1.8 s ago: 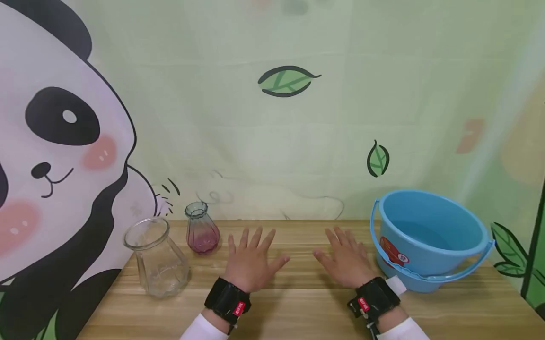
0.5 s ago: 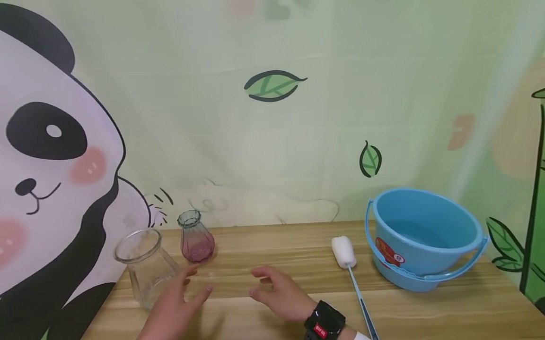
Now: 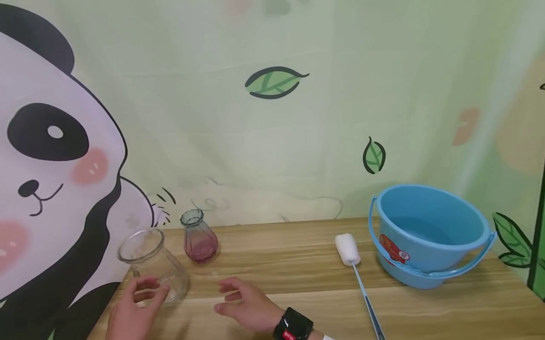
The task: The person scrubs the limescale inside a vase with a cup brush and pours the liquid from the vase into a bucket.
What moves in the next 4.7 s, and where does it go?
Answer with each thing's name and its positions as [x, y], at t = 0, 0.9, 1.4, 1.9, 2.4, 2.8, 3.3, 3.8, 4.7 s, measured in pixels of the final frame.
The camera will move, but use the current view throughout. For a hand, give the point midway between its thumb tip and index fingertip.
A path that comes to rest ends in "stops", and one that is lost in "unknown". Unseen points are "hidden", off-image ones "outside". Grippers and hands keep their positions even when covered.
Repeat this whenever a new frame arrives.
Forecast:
clear glass vase: [155, 268] [155, 269] [155, 270] [156, 270] [174, 277] [200, 280] [230, 281] [271, 284] [315, 303]
left hand: [169, 271] [162, 258] [166, 255] [167, 259] [184, 266] [207, 269] [237, 271] [275, 274] [314, 292]
right hand: [218, 284] [181, 285] [175, 289] [179, 287] [198, 279] [213, 277] [240, 279] [275, 282] [312, 296]

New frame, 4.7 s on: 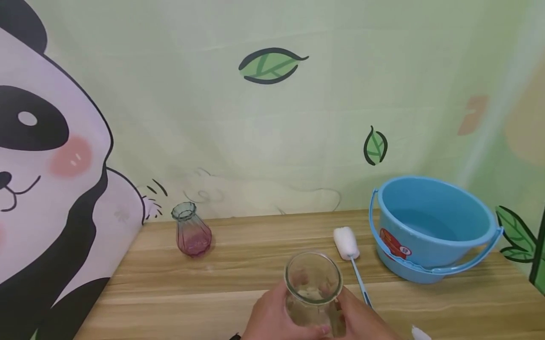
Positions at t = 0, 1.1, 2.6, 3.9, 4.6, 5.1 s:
right hand: [310, 293] [316, 296] [316, 298] [359, 307] [362, 302] [363, 283]

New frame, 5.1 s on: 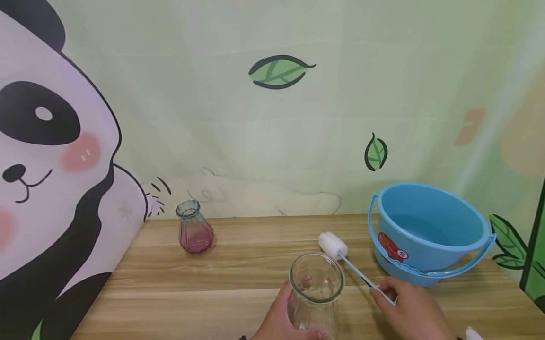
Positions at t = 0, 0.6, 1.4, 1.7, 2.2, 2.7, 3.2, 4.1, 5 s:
cup brush with white sponge head and blue handle: [357, 271] [365, 261] [374, 258] [381, 256] [393, 258] [401, 246] [381, 254] [339, 266] [322, 278]
right hand: [361, 284] [370, 255] [384, 238] [399, 234] [423, 234] [457, 231] [449, 238] [367, 230] [322, 238]

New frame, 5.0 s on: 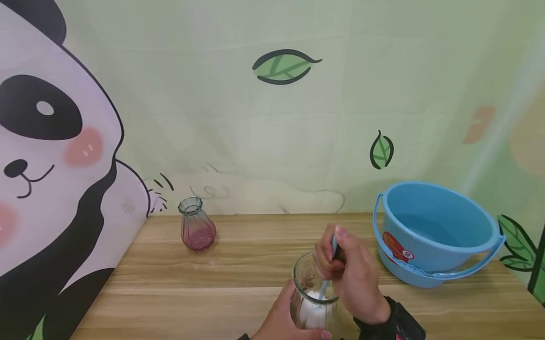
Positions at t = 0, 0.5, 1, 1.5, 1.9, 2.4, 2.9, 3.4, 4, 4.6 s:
right hand: [327, 238] [313, 244] [312, 243] [318, 244] [321, 242] [326, 240] [318, 243] stops

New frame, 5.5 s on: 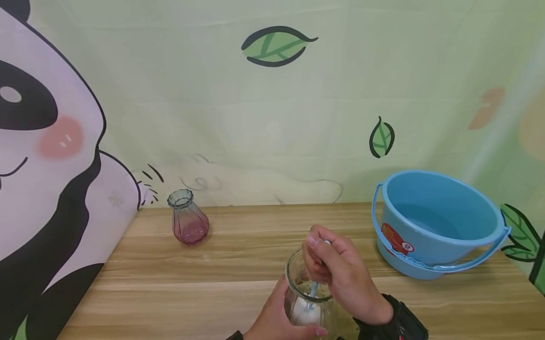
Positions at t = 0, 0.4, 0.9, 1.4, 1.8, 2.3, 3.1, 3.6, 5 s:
cup brush with white sponge head and blue handle: [315, 282] [317, 280] [326, 271] [317, 272] [313, 272] [312, 273] [321, 272] [328, 272] [315, 273]
right hand: [308, 244] [313, 243] [330, 241] [314, 245] [306, 246] [301, 248] [312, 243] [333, 247] [301, 246]

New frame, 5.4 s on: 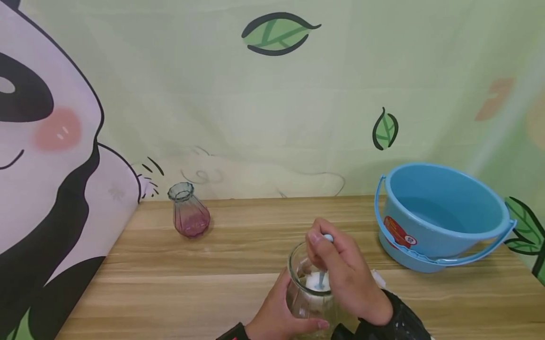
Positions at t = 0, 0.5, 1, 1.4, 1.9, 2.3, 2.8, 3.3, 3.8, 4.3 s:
cup brush with white sponge head and blue handle: [323, 269] [330, 267] [336, 266] [333, 267] [326, 270] [321, 271] [321, 270] [326, 269] [333, 267] [328, 270]
right hand: [307, 239] [330, 237] [346, 240] [332, 238] [310, 239] [307, 239] [305, 235] [315, 232] [339, 234] [321, 232]

